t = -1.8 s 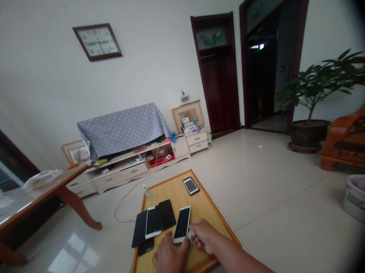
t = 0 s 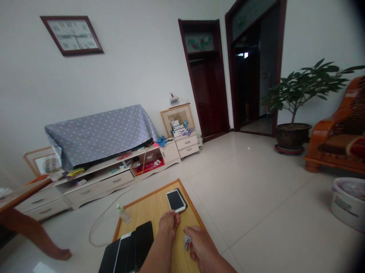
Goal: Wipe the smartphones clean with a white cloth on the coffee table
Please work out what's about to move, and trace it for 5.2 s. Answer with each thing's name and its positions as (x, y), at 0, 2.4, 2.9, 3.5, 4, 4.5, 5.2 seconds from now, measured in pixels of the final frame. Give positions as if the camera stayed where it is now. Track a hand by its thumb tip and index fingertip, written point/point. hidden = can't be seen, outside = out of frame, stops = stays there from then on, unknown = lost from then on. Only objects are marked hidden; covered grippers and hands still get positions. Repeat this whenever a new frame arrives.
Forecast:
black smartphone with blue-purple edges: (144, 241) (144, 241) (145, 248) (151, 246) (159, 270) outside outside
small white cloth: (188, 241) outside outside (159, 263) outside outside (172, 269)
left hand: (173, 207)/(174, 209) outside outside outside outside outside outside
right hand: (184, 230)/(186, 236) (153, 268)/(155, 260) outside/(136, 269) (154, 252)/(156, 251) (158, 260)/(163, 265) (171, 262)/(176, 268) outside/(173, 263)

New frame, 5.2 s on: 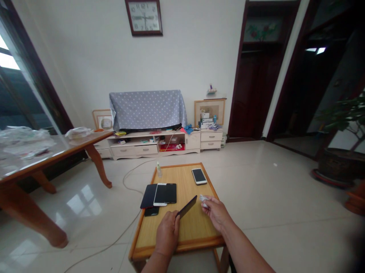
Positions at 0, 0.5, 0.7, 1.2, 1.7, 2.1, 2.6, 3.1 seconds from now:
small white cloth: (204, 200) (204, 200) (204, 199) (199, 198) (196, 197) (195, 198) (182, 206) (178, 209)
right hand: (204, 201)/(203, 198) (204, 198)/(203, 198) (204, 197)/(204, 197) (199, 195)/(199, 197) (195, 194)/(195, 194) (195, 194)/(195, 197) (185, 204)/(183, 207) (181, 207)/(179, 211)

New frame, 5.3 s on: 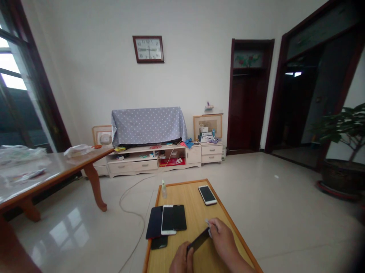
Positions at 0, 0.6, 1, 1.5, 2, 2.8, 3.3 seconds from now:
small white cloth: (209, 228) (196, 238) (199, 234) (194, 240) (203, 229) (210, 227) (199, 245)
right hand: (210, 225)/(208, 228) (199, 239)/(193, 240) (201, 237)/(197, 243) (198, 247)/(190, 237) (210, 238)/(201, 225) (212, 226)/(206, 222) (201, 235)/(197, 241)

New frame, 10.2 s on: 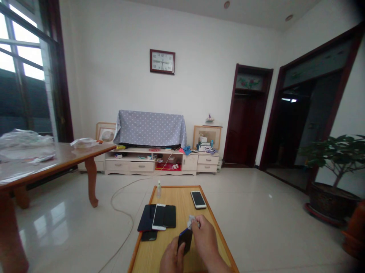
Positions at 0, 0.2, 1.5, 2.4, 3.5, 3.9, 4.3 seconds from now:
black smartphone with blue-purple edges: (185, 240) (181, 244) (182, 241) (183, 242) (180, 246) (182, 241) (183, 242)
small white cloth: (190, 221) (179, 231) (184, 226) (185, 226) (177, 232) (183, 226) (185, 226)
right hand: (193, 221)/(191, 228) (186, 227)/(184, 232) (189, 224)/(187, 230) (189, 224)/(187, 231) (184, 228)/(182, 233) (188, 224)/(187, 231) (190, 224)/(188, 231)

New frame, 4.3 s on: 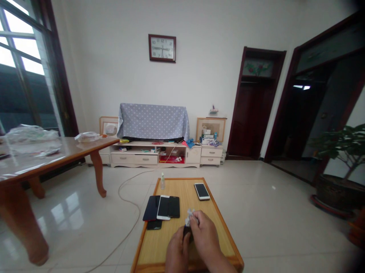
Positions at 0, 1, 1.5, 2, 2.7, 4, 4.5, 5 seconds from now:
black smartphone with blue-purple edges: (188, 232) (188, 231) (190, 230) (191, 228) (190, 229) hidden hidden (193, 225)
small white cloth: (189, 218) (189, 217) (192, 215) (198, 226) (197, 226) (188, 222) stops
left hand: (188, 234)/(191, 229) (190, 233)/(192, 226) (190, 233)/(191, 228) (191, 232)/(193, 229) (190, 233)/(183, 219) unknown
right hand: (194, 216)/(193, 222) (195, 215)/(193, 220) (196, 213)/(195, 217) (196, 225)/(194, 223) (201, 230)/(198, 231) (189, 223)/(187, 228) unknown

